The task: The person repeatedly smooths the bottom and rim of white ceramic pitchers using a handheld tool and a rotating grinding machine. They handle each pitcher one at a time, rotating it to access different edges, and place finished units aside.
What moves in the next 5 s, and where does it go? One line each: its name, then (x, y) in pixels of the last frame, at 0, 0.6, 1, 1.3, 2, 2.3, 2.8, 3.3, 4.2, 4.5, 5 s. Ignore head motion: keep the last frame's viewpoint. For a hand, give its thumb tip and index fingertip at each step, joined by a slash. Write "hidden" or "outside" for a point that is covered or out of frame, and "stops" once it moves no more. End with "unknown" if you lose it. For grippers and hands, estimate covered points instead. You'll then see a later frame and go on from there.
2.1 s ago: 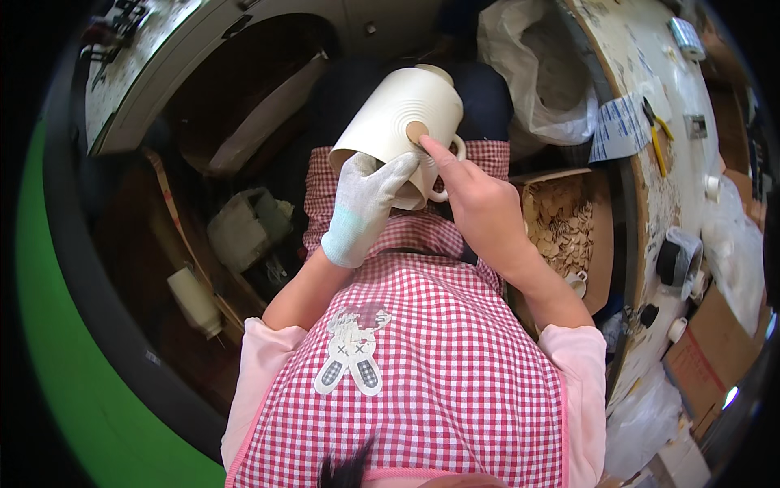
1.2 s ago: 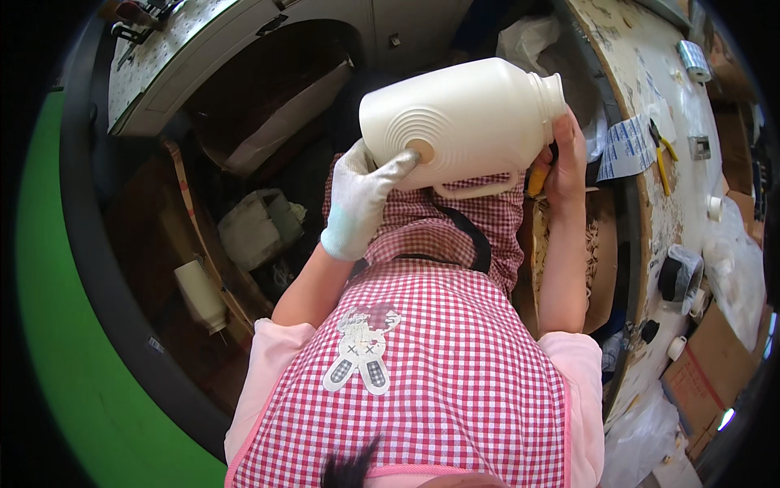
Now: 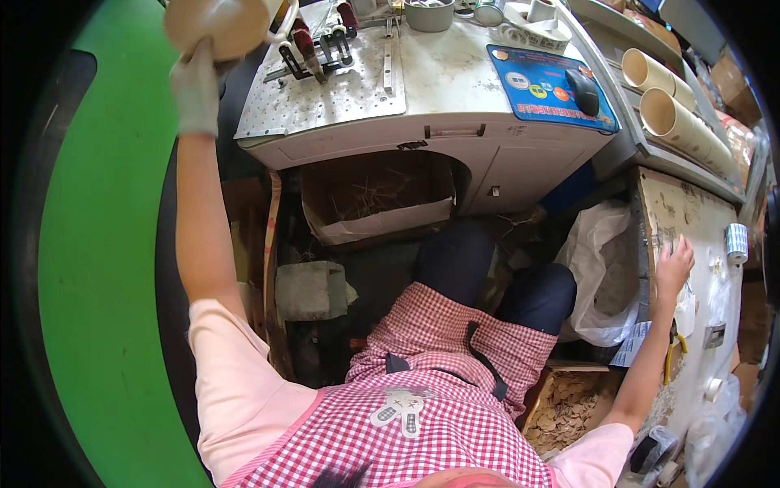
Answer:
cream pitcher with handle: (223, 21) (294, 16) stops
cream pitcher with handle: (237, 310) (237, 310) (237, 310) (240, 305) (247, 294) (266, 287) (355, 256) (508, 353) (418, 323) (403, 317) (408, 317)
yellow-handled trimming knife: (636, 294) (673, 280) (673, 280) (673, 280) (673, 280) (673, 280) (673, 280) (673, 280) (485, 319) (451, 313) (472, 383)
cream plastic sprue piece: hidden hidden hidden hidden hidden hidden hidden (490, 284) (405, 319) (428, 349) (427, 375)
left hand: (209, 39)/(214, 38) (265, 28)/(265, 37) (270, 33)/(268, 33) (238, 149)/(236, 136) (246, 285)/(235, 271) (243, 298)/(240, 294) (355, 316)/(353, 310) (469, 312)/(478, 270) (416, 346)/(414, 315) (432, 345)/(433, 331) (431, 361)/(429, 350)
right hand: (670, 244)/(683, 236) (583, 283)/(590, 267) (552, 281)/(560, 266) (554, 287)/(566, 271) (567, 291)/(577, 277) (538, 287)/(545, 273) (518, 282)/(500, 262) (511, 316)/(519, 275) (510, 322)/(515, 307) (452, 321)/(470, 318) (445, 357)/(455, 385)

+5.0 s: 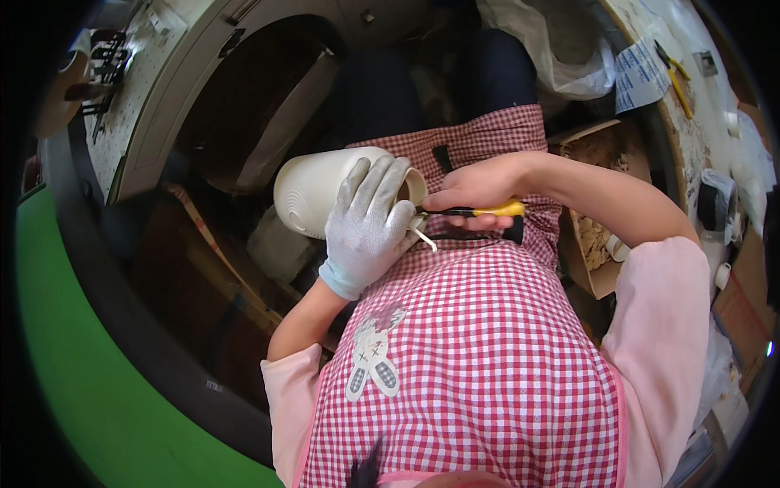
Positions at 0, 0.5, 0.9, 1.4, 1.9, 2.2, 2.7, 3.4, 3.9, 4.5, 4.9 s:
cream pitcher with handle: (341, 192) (167, 151) (195, 121) (284, 85) (307, 110) (316, 127) (324, 128) (368, 73) (443, 128) (465, 115) (479, 98)
yellow-handled trimming knife: (478, 211) outside (646, 22) stops
translucent sealing ring: hidden hidden hidden hidden (487, 34) (330, 138) hidden hidden hidden hidden hidden
left hand: (415, 218)/(400, 209) (183, 171)/(138, 190) (171, 177)/(171, 194) (283, 135)/(180, 134) (375, 145)/(233, 82) (403, 165)/(290, 86) (422, 178)/(335, 95) (347, 133)/(361, 95) (381, 179)/(408, 136) (394, 134)/(428, 117) (414, 104)/(448, 103)
right hand: (427, 203)/(461, 227) outside (601, 1)/outside (557, 47)/(558, 40) (490, 74)/(491, 63) (394, 147)/(325, 132) (428, 175)/(421, 165) outside unknown

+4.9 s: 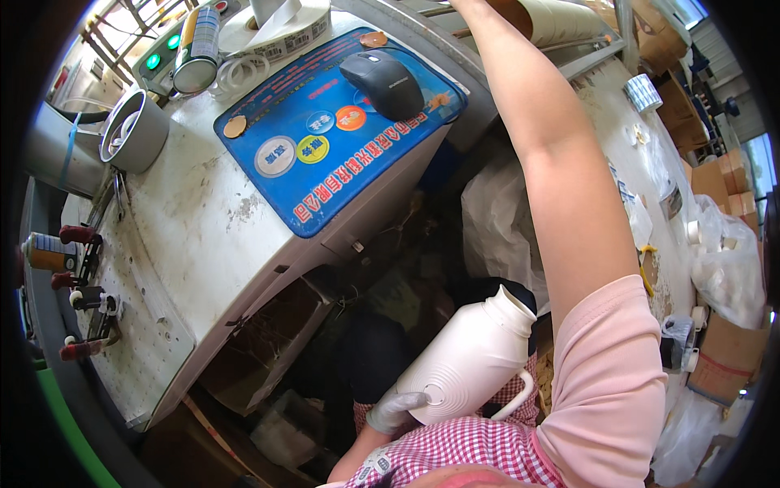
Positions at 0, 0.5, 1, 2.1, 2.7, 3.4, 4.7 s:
cream pitcher with handle: (469, 357) (466, 353) (462, 342) (448, 381) (435, 393) (426, 394) (442, 395)
tan round disc: hidden hidden hidden hidden hidden (510, 380) (467, 424)
left hand: (421, 396)/(443, 365) (421, 402)/(440, 374) (427, 395)/(434, 381) (416, 425)/(422, 394) (429, 417)/(430, 387) (427, 424)/(431, 393) (438, 428)/(439, 401)
right hand: outside outside outside (568, 332)/(567, 329) (562, 339)/(564, 335) (518, 379)/(509, 373) (471, 428)/(464, 411)

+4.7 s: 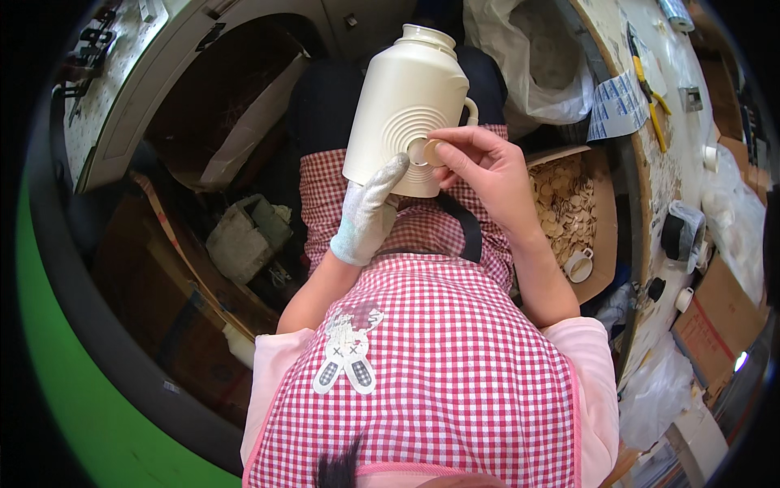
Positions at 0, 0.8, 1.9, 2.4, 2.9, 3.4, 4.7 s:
cream pitcher with handle: (406, 116) (405, 119) (400, 110) (396, 97) (385, 94) (394, 119) (399, 117)
yellow-handled trimming knife: (636, 56) (636, 56) (636, 56) (620, 34) (630, 44) (452, 126) (468, 131)
tan round disc: (433, 152) (418, 157) (389, 136) (372, 123) (350, 95) (401, 120) (414, 125)
left hand: (394, 158)/(403, 135) (408, 162)/(400, 136) (390, 147)/(378, 118) (377, 125)/(361, 103) (356, 97)/(346, 86) (379, 137)/(389, 120) (397, 140)/(404, 138)
right hand: (436, 154)/(430, 135) (425, 152)/(436, 160) (400, 142)/(435, 138) (616, 46)/(624, 43) (620, 41)/(619, 39) (456, 144)/(430, 113) (468, 136)/(457, 109)

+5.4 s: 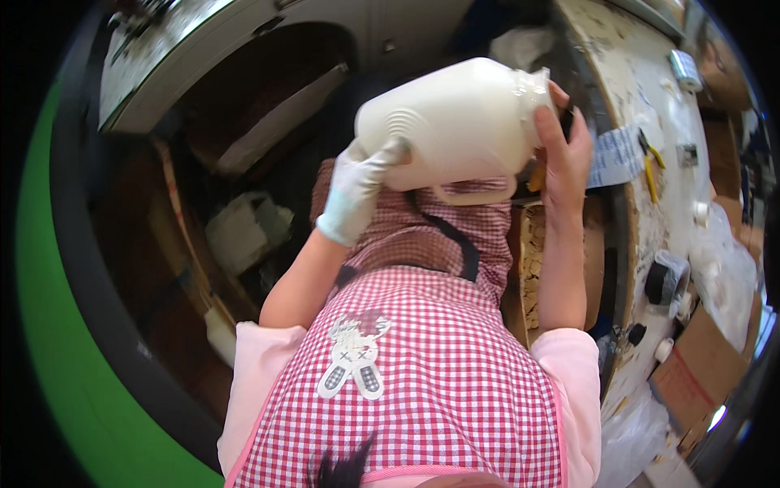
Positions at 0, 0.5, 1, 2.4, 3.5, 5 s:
cream pitcher with handle: (453, 126) (347, 86) hidden hidden hidden hidden
cream pitcher with handle: (221, 334) (221, 334) hidden hidden (259, 222) (318, 201)
yellow-handled trimming knife: (542, 165) (631, 77) hidden hidden (643, 90) (499, 84)
tan round disc: (401, 151) (373, 156) hidden hidden hidden hidden
cream plastic sprue piece: hidden hidden hidden hidden (215, 298) (294, 191)
left hand: (396, 141)/(399, 134) (325, 124)/(324, 105) unknown
right hand: (535, 114)/(539, 90) (605, 61)/(601, 55) (612, 72)/(620, 63) (547, 133)/(545, 112) (401, 130)/(382, 102) (523, 103)/(495, 91)

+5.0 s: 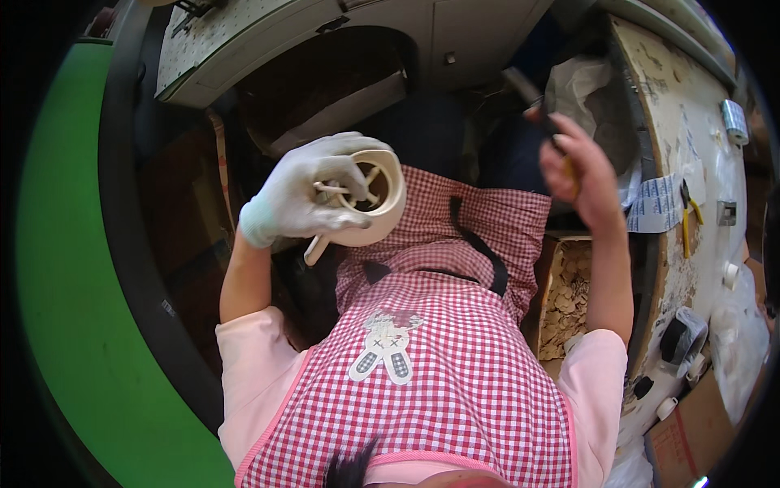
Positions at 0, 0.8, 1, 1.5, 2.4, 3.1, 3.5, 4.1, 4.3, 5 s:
cream pitcher with handle: (363, 199) (359, 212) (360, 213) (320, 148) (335, 167) (339, 171) (365, 147) (340, 134) (357, 147) (366, 162)
yellow-handled trimming knife: (546, 122) (435, 222) (465, 273) (503, 193) (682, 149) stops
cream plastic sprue piece: (341, 190) (411, 254) (411, 264) (292, 188) hidden hidden hidden hidden hidden hidden
left hand: (366, 234)/(360, 196) (417, 246)/(407, 233) (412, 256)/(406, 242) (350, 181)/(320, 166) (324, 149)/(296, 152) (284, 168)/(284, 144) (311, 123)/(287, 93) (336, 149)/(244, 88) (387, 179)/(313, 94) (403, 206)/(348, 129)
right hand: (572, 139)/(547, 122) (442, 225)/(457, 246) (442, 252)/(458, 281) (494, 174)/(480, 186) outside (596, 111)/(596, 121) (597, 154)/(599, 152) (601, 165)/(602, 159) (596, 161)/(595, 167) (388, 205)/(363, 175)

